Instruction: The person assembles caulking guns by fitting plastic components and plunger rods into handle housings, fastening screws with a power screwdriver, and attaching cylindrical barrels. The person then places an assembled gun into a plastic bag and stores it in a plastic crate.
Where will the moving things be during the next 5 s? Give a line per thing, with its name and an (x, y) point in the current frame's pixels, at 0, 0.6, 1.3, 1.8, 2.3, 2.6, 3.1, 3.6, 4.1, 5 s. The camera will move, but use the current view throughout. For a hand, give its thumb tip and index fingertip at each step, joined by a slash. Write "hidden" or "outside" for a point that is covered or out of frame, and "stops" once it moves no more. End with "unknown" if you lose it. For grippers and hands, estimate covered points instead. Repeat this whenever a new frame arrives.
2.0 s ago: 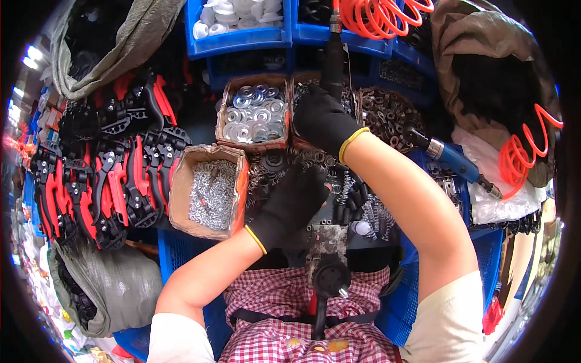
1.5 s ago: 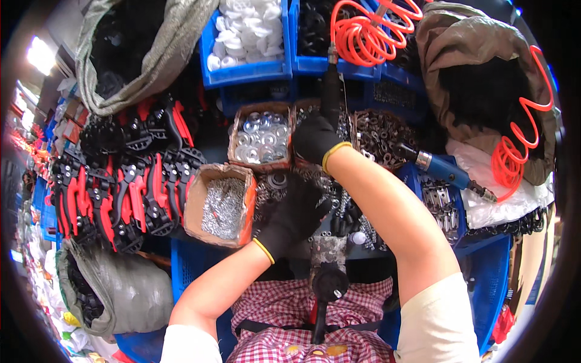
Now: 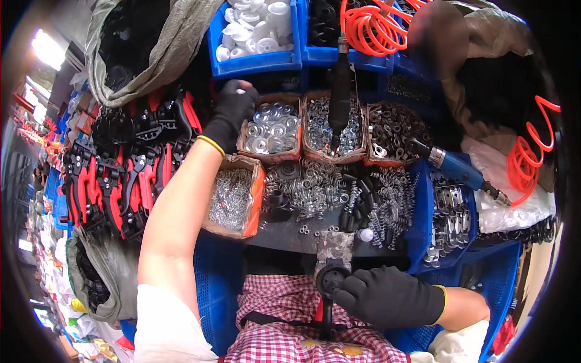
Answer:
black and red caulking gun handle with plunger rod: (332, 280) (335, 281) (335, 281) (333, 279) (332, 276) (331, 281) (331, 281) (331, 281) (331, 281) (320, 318)
white plastic piston disc: (241, 92) (259, 140) (320, 267) (317, 260) (303, 292) (314, 287) (301, 287) (316, 298) (304, 288) hidden
thin shiny round disc: hidden (283, 120) (327, 250) (318, 243) (333, 293) (335, 292) (331, 295) (336, 289) (329, 288) hidden
left hand: (249, 88)/(252, 85) (278, 124)/(286, 126) (317, 248)/(329, 248) (313, 249)/(319, 243) (329, 289)/(321, 289) (338, 290)/(326, 284) (339, 295)/(324, 282) (338, 293)/(332, 282) (306, 318)/(309, 278) (346, 308)/(338, 274)
right hand: (352, 301)/(345, 290) (336, 310)/(349, 270) (357, 335)/(356, 311) (318, 318)/(327, 280) (335, 298)/(334, 274) (363, 128)/(355, 120) (352, 124)/(349, 113) (350, 296)/(350, 292) (338, 292)/(339, 287) (340, 306)/(335, 294)

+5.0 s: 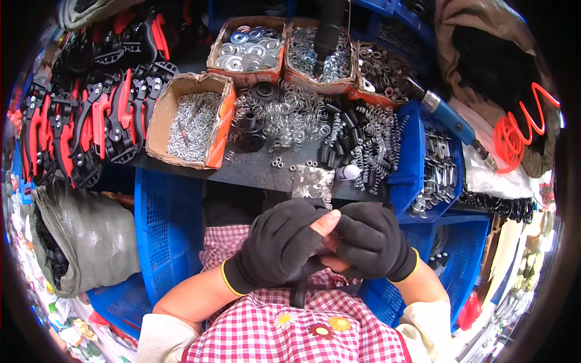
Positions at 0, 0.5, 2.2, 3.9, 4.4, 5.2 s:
black and red caulking gun handle with plunger rod: (307, 270) (310, 226) (63, 279) (344, 83) (192, 152) (268, 233)
black plastic housing cover: hidden hidden hidden hidden (178, 200) (238, 240)
left hand: (334, 257)/(332, 209) (281, 201)/(278, 195) (108, 288)/(92, 249) unknown
right hand: (326, 255)/(325, 238) (301, 272)/(310, 232) (331, 303)/(337, 293) (441, 212)/(359, 56) (209, 164)/(215, 89) (435, 68)/(439, 70)

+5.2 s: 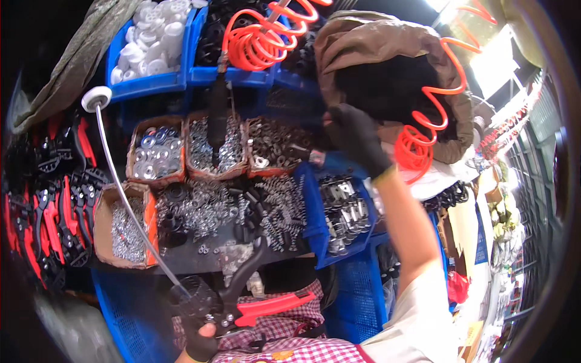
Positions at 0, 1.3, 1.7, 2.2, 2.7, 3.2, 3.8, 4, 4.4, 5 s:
black and red caulking gun handle with plunger rod: (213, 307) (226, 289) (227, 284) (224, 283) (224, 283) (224, 283) (229, 282) (232, 280) (224, 283) (231, 280)
white plastic piston disc: (96, 98) (126, 155) (130, 147) (127, 155) hidden hidden hidden hidden hidden hidden
black plastic housing cover: (192, 318) (220, 305) (219, 292) (216, 299) (216, 299) (218, 298) (221, 297) (222, 296) (219, 297) (214, 299)
black ribbed plastic housing cover: (334, 125) (232, 304) (231, 291) (225, 297) (225, 297) (225, 297) (237, 291) (240, 289) (232, 293) (236, 291)
black pneumatic screwdriver: (218, 113) (218, 113) (218, 113) (253, 101) (274, 285) (280, 326) (247, 320) (248, 317) stops
small silver screw: hidden hidden hidden hidden hidden (219, 303) (194, 308) (195, 304) hidden hidden
small silver screw: hidden hidden hidden hidden hidden hidden hidden hidden (228, 298) (196, 304)
left hand: (209, 325)/(214, 299) (211, 306)/(210, 277) (241, 290)/(211, 260) (186, 280)/(158, 261) (143, 235)/(141, 235) (219, 307)/(207, 300) (246, 303)/(211, 271) (249, 302)/(218, 275) (226, 300)/(217, 295) (243, 298)/(223, 276)
right hand: (325, 122)/(331, 121) (254, 293)/(242, 289) (221, 154)/(228, 130) (228, 100)/(248, 74) (293, 326)/(296, 231) (284, 353)/(318, 292) (260, 359)/(258, 290) (262, 361)/(260, 288) (255, 354)/(262, 279) (259, 354)/(269, 288)

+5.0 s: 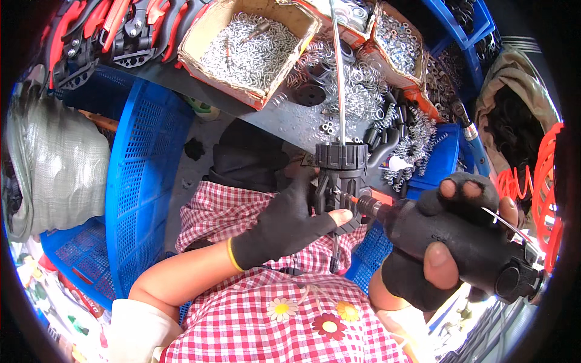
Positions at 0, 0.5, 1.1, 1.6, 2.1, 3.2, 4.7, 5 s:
black plastic housing cover: (323, 195) (329, 191) (338, 185) hidden hidden (332, 198) (324, 187) (315, 199)
black ribbed plastic housing cover: (345, 198) (351, 200) (351, 200) (351, 200) (358, 195) (346, 201) (343, 196) (335, 206)
black pneumatic screwdriver: (456, 245) (455, 238) (476, 234) (475, 248) (470, 255) (466, 196) (436, 283) (507, 137)
left hand: (345, 210)/(326, 171) (321, 207)/(302, 172) (248, 50)/(239, 44) (345, 164)/(345, 174) (336, 164)/(353, 169) (327, 181)/(328, 175) (344, 198)/(333, 175) (337, 214)/(326, 182)
right hand: (441, 298)/(520, 215) (448, 292)/(524, 219) (471, 270)/(523, 213) (476, 291)/(520, 235) (469, 294)/(517, 243) (448, 186)/(493, 156) (401, 292)/(469, 257) (507, 126)/(521, 106)

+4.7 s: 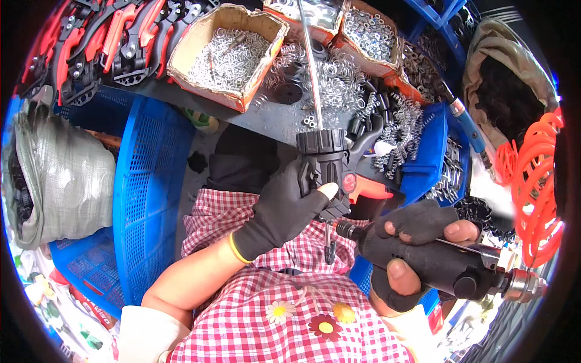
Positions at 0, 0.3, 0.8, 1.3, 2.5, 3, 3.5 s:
black and red caulking gun handle with plunger rod: (327, 172) (320, 177) (247, 237) (196, 325) outside outside hidden
white plastic piston disc: hidden outside (36, 104) hidden hidden hidden hidden
black plastic housing cover: (309, 177) (299, 188) hidden hidden hidden hidden hidden
black ribbed plastic housing cover: (330, 186) (323, 195) (247, 262) hidden outside outside hidden
black pneumatic screwdriver: (427, 259) (480, 91) hidden hidden (403, 21) stops
left hand: (330, 187)/(319, 167) (323, 202)/(312, 174) (274, 278)/(245, 248) (156, 339)/(161, 344) outside/(139, 334) outside/(368, 316) unknown
right hand: (387, 271)/(459, 224) (481, 84)/(496, 63) (374, 30)/(388, 13) (244, 356)/(198, 284) (256, 353)/outside (315, 336)/(344, 340) (358, 309)/(397, 270)

